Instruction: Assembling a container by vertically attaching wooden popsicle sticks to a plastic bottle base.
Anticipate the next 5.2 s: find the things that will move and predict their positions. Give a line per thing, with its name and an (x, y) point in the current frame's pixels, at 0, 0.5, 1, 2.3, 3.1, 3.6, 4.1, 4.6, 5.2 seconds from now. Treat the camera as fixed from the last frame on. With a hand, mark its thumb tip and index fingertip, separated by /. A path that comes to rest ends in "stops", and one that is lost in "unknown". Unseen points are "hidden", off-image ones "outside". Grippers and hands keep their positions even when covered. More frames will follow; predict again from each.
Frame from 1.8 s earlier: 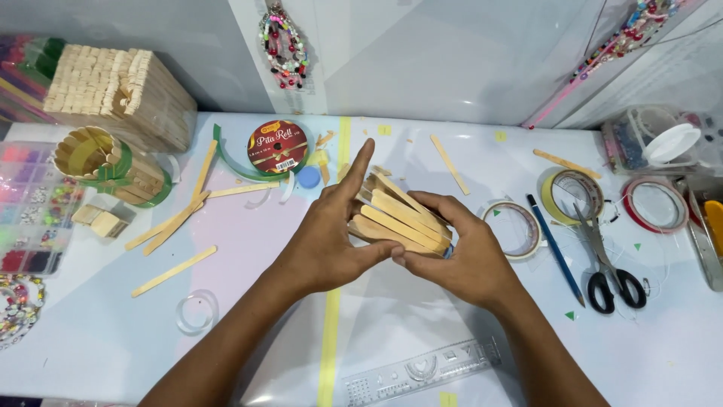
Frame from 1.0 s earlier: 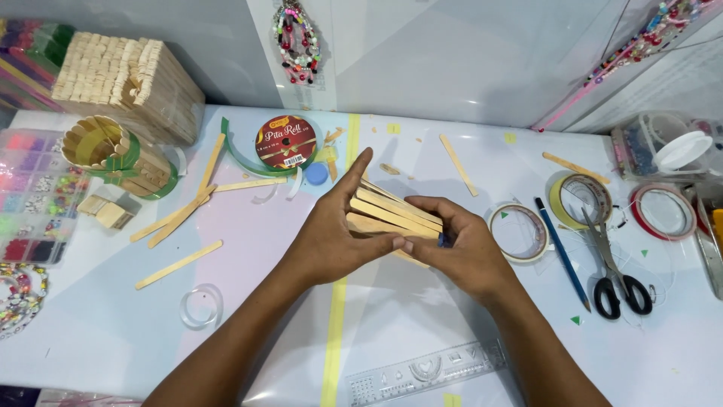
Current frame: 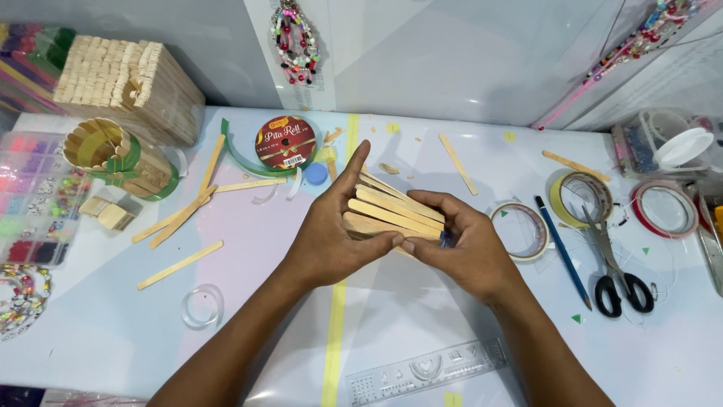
popsicle-stick container with plastic bottle base: (395, 215) (393, 214) (395, 216) (402, 233) (398, 226) (411, 258) (408, 253) (409, 260) (402, 275)
left hand: (399, 235)/(365, 139) (398, 236)/(366, 141) (401, 233)/(357, 137) (409, 266)/(392, 154) (424, 278)/(363, 143) (442, 309)/(421, 203) (435, 297)/(407, 187) (437, 302)/(407, 192) (437, 308)/(394, 203)
right hand: (404, 243)/(406, 198) (400, 243)/(404, 200) (400, 245)/(412, 196) (411, 266)/(397, 213) (384, 277)/(398, 201) (390, 277)/(404, 209) (390, 274)/(401, 215) (391, 268)/(401, 218) (379, 276)/(394, 224)

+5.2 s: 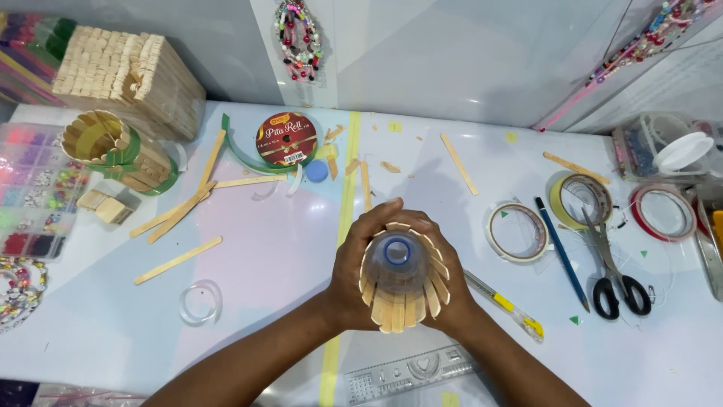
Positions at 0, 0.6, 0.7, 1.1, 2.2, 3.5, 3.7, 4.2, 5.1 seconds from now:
popsicle-stick container with plastic bottle base: (403, 275) (404, 274) (413, 268) (410, 267) (401, 236) (410, 243) (411, 241) (392, 202) (410, 224)
left hand: (438, 309)/(397, 202) (440, 317)/(396, 203) (442, 312)/(385, 182) (424, 289)/(387, 172) (383, 212)/(414, 187) (403, 215)/(436, 204) (403, 217)/(436, 200) (415, 242)/(370, 147) (384, 200)/(368, 165)
right hand: (380, 276)/(395, 224) (381, 272)/(394, 224) (383, 274)/(394, 223) (367, 277)/(373, 223) (406, 313)/(415, 291) (439, 266)/(432, 257) (425, 263)/(436, 261) (440, 233)/(476, 150) (403, 230)/(392, 194)

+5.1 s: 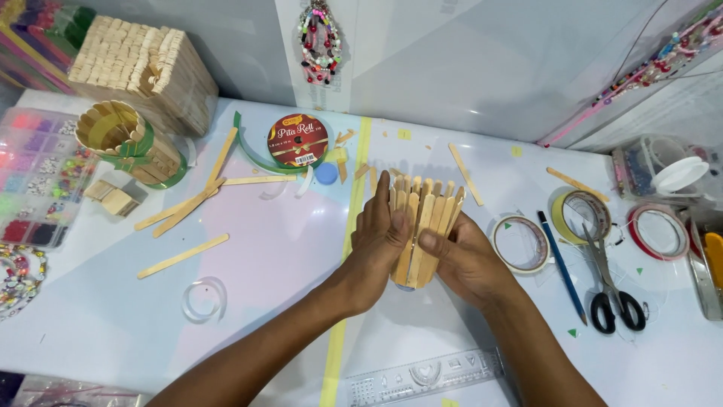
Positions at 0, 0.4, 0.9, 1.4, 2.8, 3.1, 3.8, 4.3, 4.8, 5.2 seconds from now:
popsicle-stick container with plastic bottle base: (423, 231) (419, 230) (423, 234) (436, 229) (418, 247) stops
left hand: (405, 206)/(383, 171) (453, 280)/(397, 167) (447, 272)/(403, 168) (438, 262)/(433, 251) (454, 285)/(418, 179) (453, 287)/(421, 183) (451, 286)/(420, 185) (444, 285)/(433, 202) stops
right hand: (414, 236)/(404, 201) (399, 257)/(405, 219) (403, 255)/(407, 216) (412, 254)/(413, 210) (390, 268)/(405, 214) (389, 265)/(407, 215) (387, 268)/(407, 214) stops

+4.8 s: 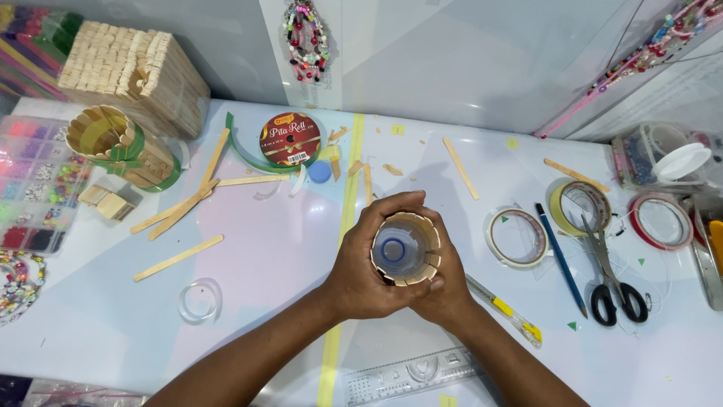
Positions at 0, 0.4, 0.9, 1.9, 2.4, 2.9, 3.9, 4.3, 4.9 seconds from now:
popsicle-stick container with plastic bottle base: (406, 248) (406, 247) (406, 245) (405, 240) (408, 247) (405, 249) (416, 245) (428, 241) (419, 239)
left hand: (433, 280)/(416, 196) (434, 286)/(418, 196) (436, 283)/(415, 191) (442, 271)/(396, 171) (442, 276)/(399, 175) (441, 280)/(397, 176) (439, 319)/(386, 161) (371, 227)/(398, 160) (407, 215)/(416, 197)
right hand: (376, 271)/(400, 211) (375, 271)/(400, 210) (375, 272)/(403, 209) (380, 256)/(398, 209) (381, 261)/(402, 206) (381, 269)/(400, 208) (381, 264)/(399, 211) (386, 262)/(421, 203) (389, 254)/(419, 206)

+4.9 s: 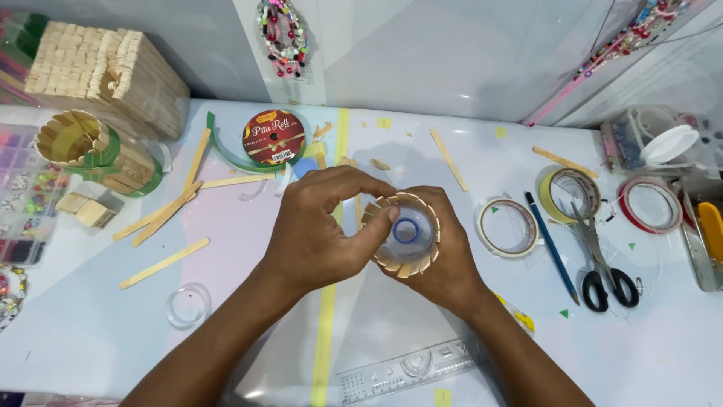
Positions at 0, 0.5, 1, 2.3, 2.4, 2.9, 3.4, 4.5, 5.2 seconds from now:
popsicle-stick container with plastic bottle base: (403, 234) (404, 231) (403, 231) (401, 232) (400, 233) (399, 235) (399, 236) (400, 234) (432, 216)
left hand: (389, 211)/(397, 192) (382, 192)/(389, 182) (371, 181)/(381, 176) (372, 188)/(383, 186) (375, 190)/(386, 190) (372, 196)/(385, 196) (374, 197)/(387, 197) (378, 197)/(391, 192) (355, 181)/(370, 146)
right hand: (375, 250)/(402, 201) (371, 250)/(398, 195) (375, 254)/(399, 194) (371, 254)/(396, 198) (369, 254)/(394, 199) (370, 260)/(390, 204) (370, 261)/(391, 206) (371, 265)/(390, 202) (405, 254)/(408, 199)

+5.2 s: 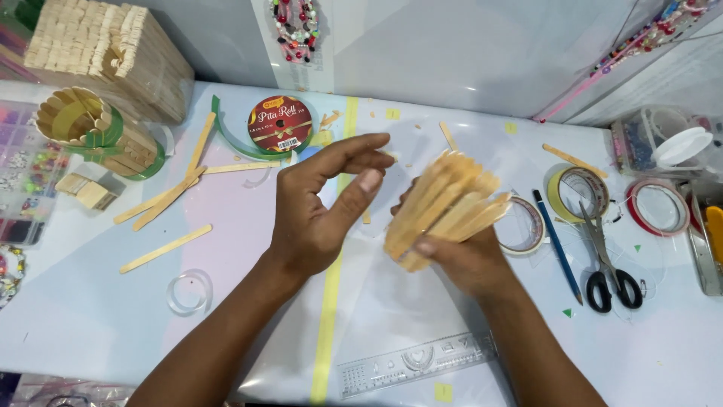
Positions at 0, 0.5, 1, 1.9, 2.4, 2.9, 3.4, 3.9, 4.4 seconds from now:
popsicle-stick container with plastic bottle base: (444, 211) (501, 217) (456, 212) (436, 253) (439, 260) (435, 257) (429, 236) (420, 252) (416, 252)
left hand: (371, 172)/(386, 136) (393, 201)/(397, 157) (440, 252)/(428, 157) (451, 293)/(450, 204) (453, 309)/(468, 209) (451, 299)/(450, 218) (457, 293)/(411, 150) (462, 280)/(416, 161) (456, 271)/(421, 167)
right hand: (415, 249)/(419, 193) (523, 258)/(466, 178) (458, 250)/(436, 199) (450, 259)/(433, 215) (451, 253)/(435, 214) (438, 253)/(421, 221) (429, 236)/(414, 209) (395, 244)/(406, 201) (388, 252)/(405, 197)

